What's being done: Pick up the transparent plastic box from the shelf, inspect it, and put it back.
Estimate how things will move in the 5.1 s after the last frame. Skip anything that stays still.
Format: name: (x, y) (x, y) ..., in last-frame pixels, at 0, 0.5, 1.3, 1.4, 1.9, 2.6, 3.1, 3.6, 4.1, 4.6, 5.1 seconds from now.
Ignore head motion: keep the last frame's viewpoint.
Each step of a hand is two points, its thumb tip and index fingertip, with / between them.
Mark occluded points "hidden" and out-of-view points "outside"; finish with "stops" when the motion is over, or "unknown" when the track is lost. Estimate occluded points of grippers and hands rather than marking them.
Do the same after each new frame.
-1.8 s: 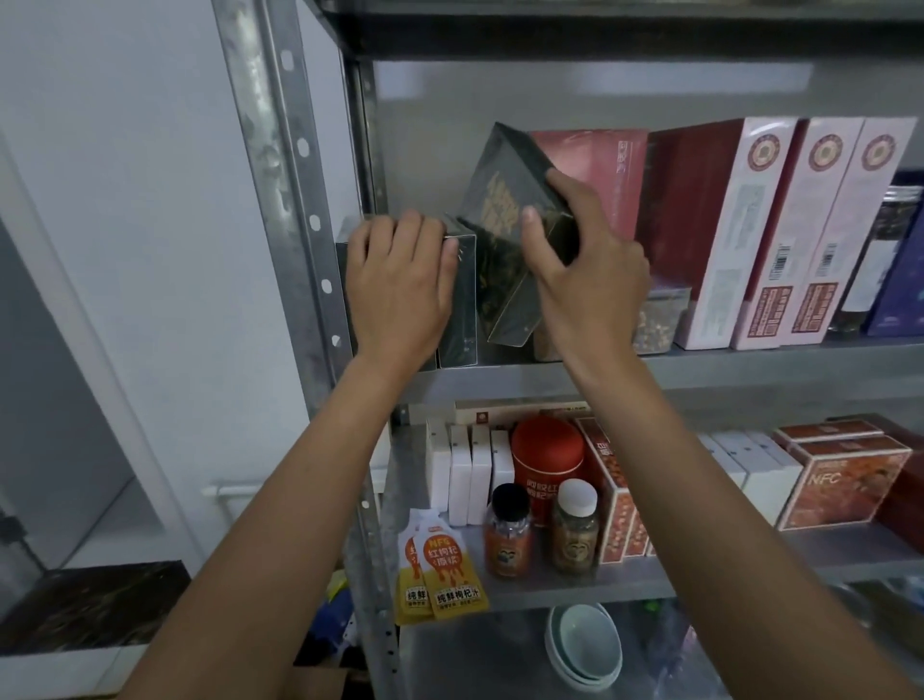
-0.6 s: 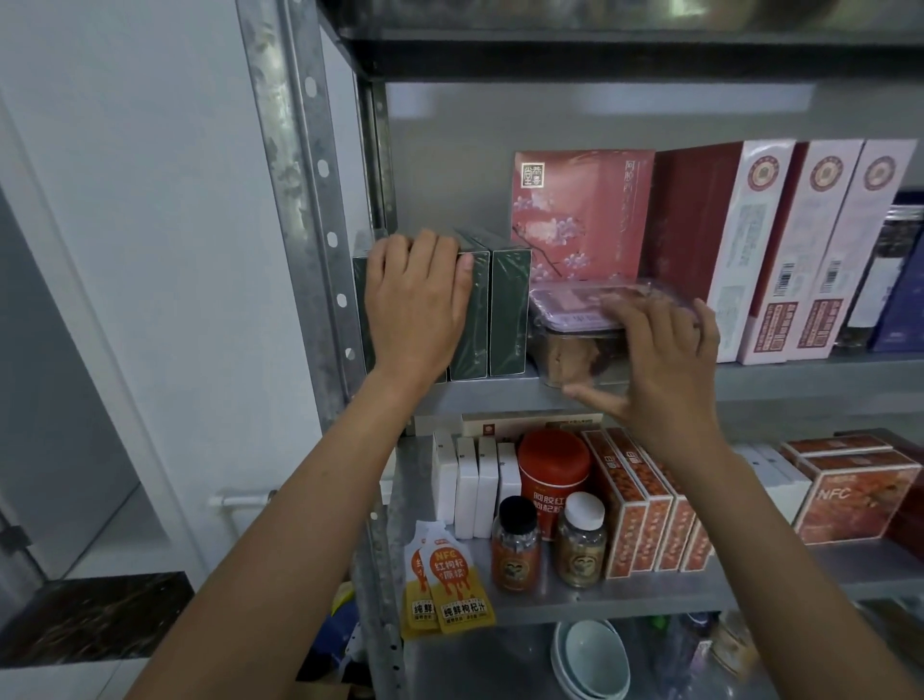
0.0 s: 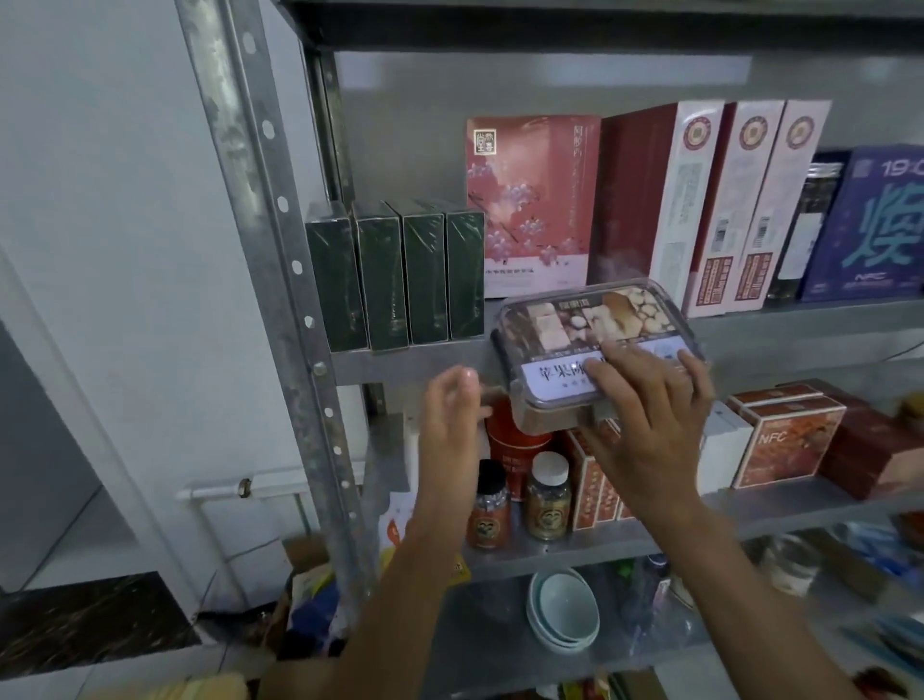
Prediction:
transparent plastic tea box: (595, 351) (576, 516) (609, 540) (612, 531) (575, 520) (589, 561) (620, 527) (659, 527) (685, 521) (649, 500) (641, 439)
left hand: (475, 369)/(481, 363) (518, 498)/(513, 497) (512, 514)/(528, 479) (523, 499)/(528, 466) (554, 497)/(583, 483) (542, 491)/(574, 510) (507, 501)/(559, 518) (590, 530)/(581, 465) (660, 514)/(645, 474) (595, 473)/(575, 407) (577, 407)/(537, 326)
right hand: (579, 391)/(596, 353) (576, 549)/(599, 533) (724, 603)/(656, 520) (687, 612)/(660, 534) (574, 635)/(620, 523) (663, 519)/(608, 483) (695, 512)/(666, 500) (686, 556)/(669, 505) (634, 552)/(719, 550) (706, 519)/(672, 467) (676, 480)/(693, 395)

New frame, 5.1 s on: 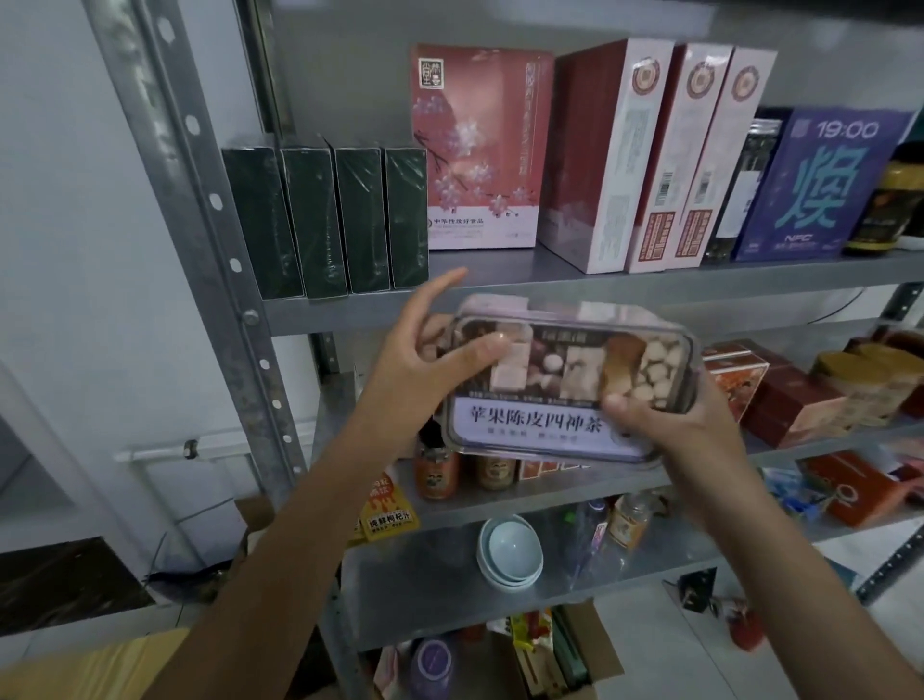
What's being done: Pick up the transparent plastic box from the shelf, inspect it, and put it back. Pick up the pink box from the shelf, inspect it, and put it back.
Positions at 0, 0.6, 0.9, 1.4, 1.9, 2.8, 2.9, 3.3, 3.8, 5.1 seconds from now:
transparent plastic tea box: (569, 382) (546, 289) (540, 258) (517, 252) (516, 250) (502, 238) stops
pink blossom box: (479, 149) (479, 149) (479, 149) (479, 149) (479, 149) (479, 149) (479, 149) (485, 141) (479, 62) (629, 312)
left hand: (510, 352)/(476, 272) (520, 301)/(449, 219) (512, 270)/(449, 191) (495, 260)/(443, 196) (495, 257)/(447, 225) (441, 179)/(387, 145) (437, 177)/(386, 146) (433, 175)/(384, 148) (438, 173)/(379, 137) (514, 381)/(462, 291)
right hand: (600, 421)/(624, 343) (596, 314)/(577, 278) (574, 276)/(573, 256) (551, 275)/(562, 263) (547, 273)/(557, 273) (486, 193)/(505, 160) (475, 123)/(493, 25) (481, 131)/(474, 52) (503, 95)/(544, 28) (649, 357)/(671, 319)

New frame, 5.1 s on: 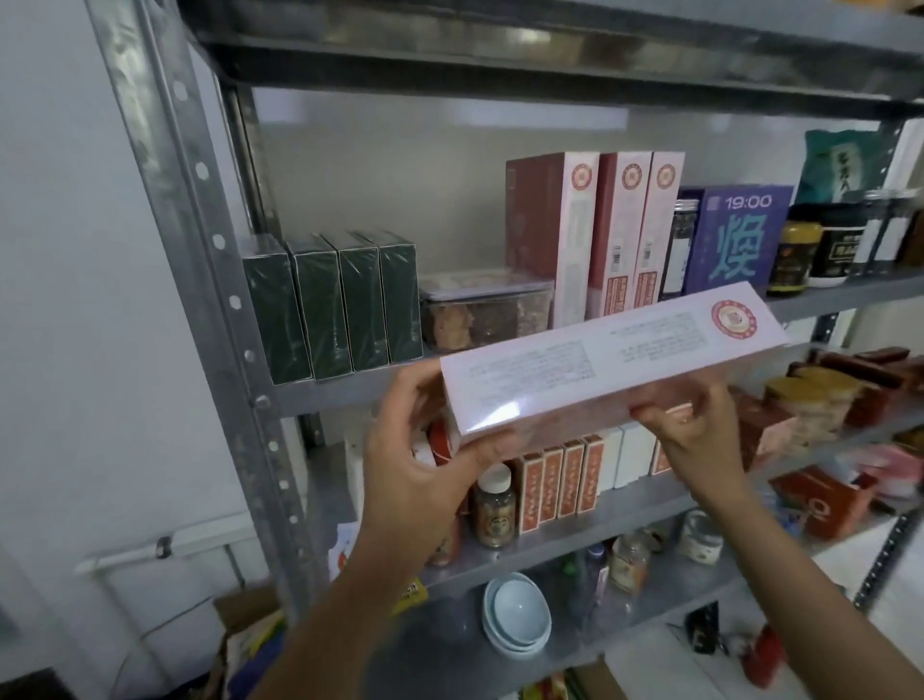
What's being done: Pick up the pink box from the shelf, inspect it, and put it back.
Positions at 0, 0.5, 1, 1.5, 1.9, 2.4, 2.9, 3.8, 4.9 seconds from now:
pink blossom box: (609, 368) (588, 470) (571, 462) (600, 465) (592, 478) (655, 442) (617, 387) (667, 421) (606, 197)
left hand: (530, 439)/(480, 368) (501, 505)/(478, 432) (473, 496)/(468, 434) (513, 552)/(492, 487) (541, 476)/(531, 476) (569, 544)/(583, 452) (608, 505)/(579, 457) (605, 454)/(623, 493) (521, 261)/(525, 173)

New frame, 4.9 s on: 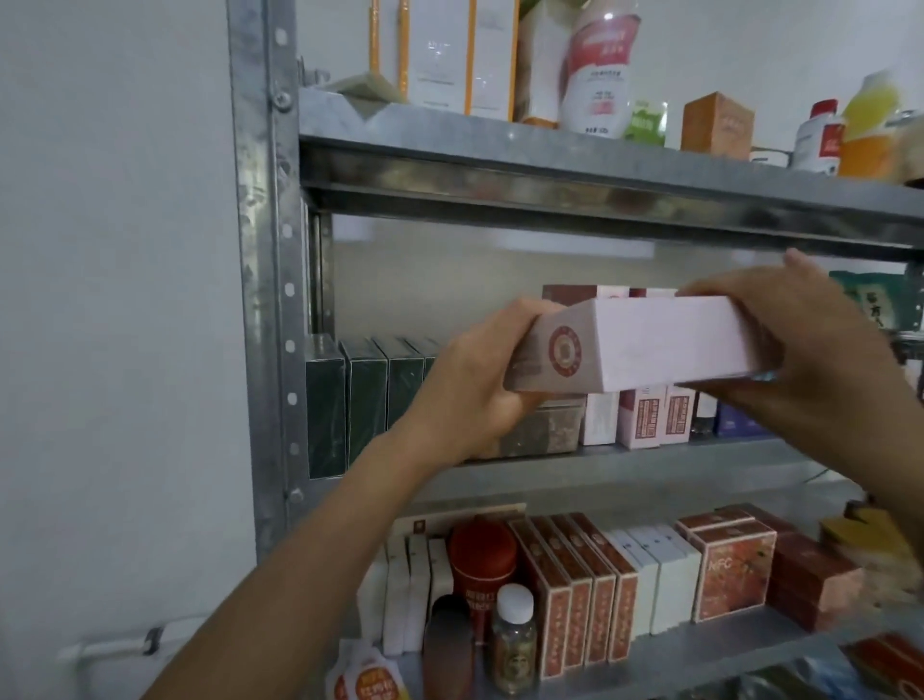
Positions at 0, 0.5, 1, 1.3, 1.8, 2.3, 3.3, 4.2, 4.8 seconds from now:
pink blossom box: (635, 343) (527, 289) (488, 279) (506, 314) (491, 336) stops
pink blossom box: (599, 411) (599, 411) (599, 411) (599, 411) (599, 411) (599, 411) (599, 411) (691, 362) (695, 645)
left hand: (556, 386)/(562, 315) (471, 371)/(427, 343) (454, 375)/(424, 372) (451, 373)/(423, 373) (455, 363)/(425, 367) (452, 364)/(425, 366) (452, 369)/(424, 368) (455, 365)/(426, 353) (591, 622)/(611, 619)
right hand: (679, 385)/(682, 285) (576, 316)/(582, 264) (519, 275)/(530, 226) (528, 300)/(529, 253) (510, 323)/(493, 271) (458, 280)/(472, 283) (564, 263)/(585, 257) (708, 406)/(773, 381) (772, 539)/(779, 508)

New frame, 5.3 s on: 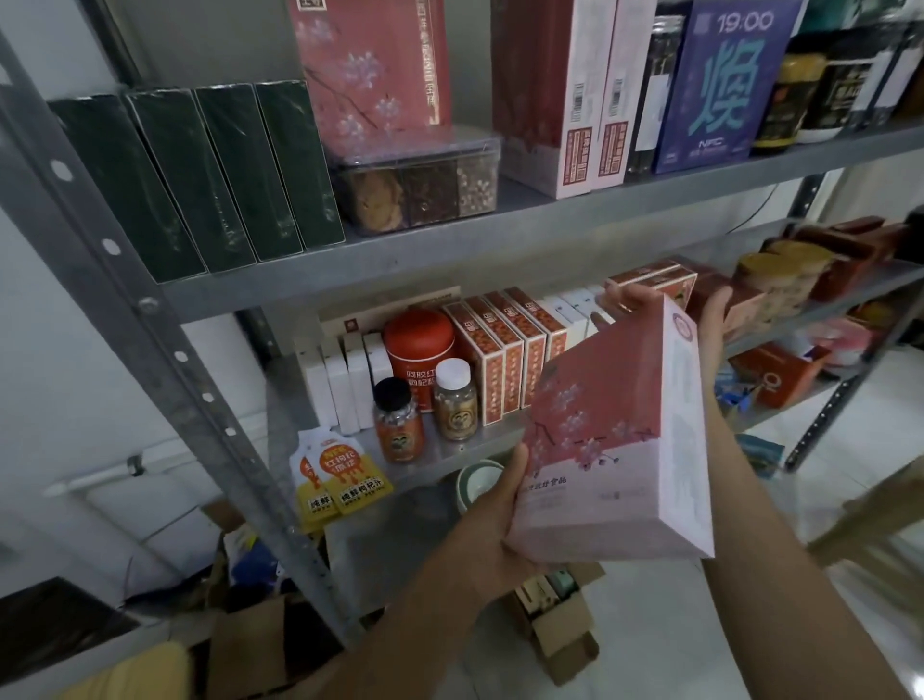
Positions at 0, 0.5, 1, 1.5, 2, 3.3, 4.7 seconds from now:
pink blossom box: (621, 440) (603, 405) (583, 376) (611, 385) (619, 408) (655, 326) (600, 90)
left hand: (529, 449)/(567, 467) (589, 551)/(554, 428) (561, 453)/(497, 399) (588, 421)/(547, 404) (617, 504)/(630, 432) (587, 338)/(572, 316) (472, 148)/(436, 178)

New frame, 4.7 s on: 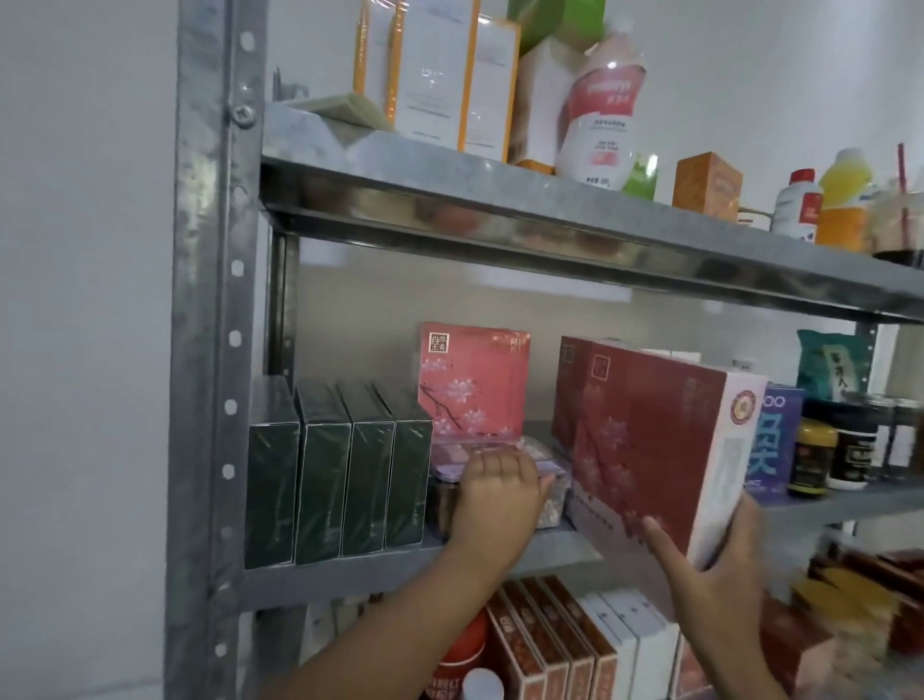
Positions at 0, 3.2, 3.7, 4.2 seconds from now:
pink blossom box: (664, 462) (685, 476) stops
pink blossom box: (573, 382) outside outside (654, 683)
left hand: (546, 474)/(507, 485) outside outside outside

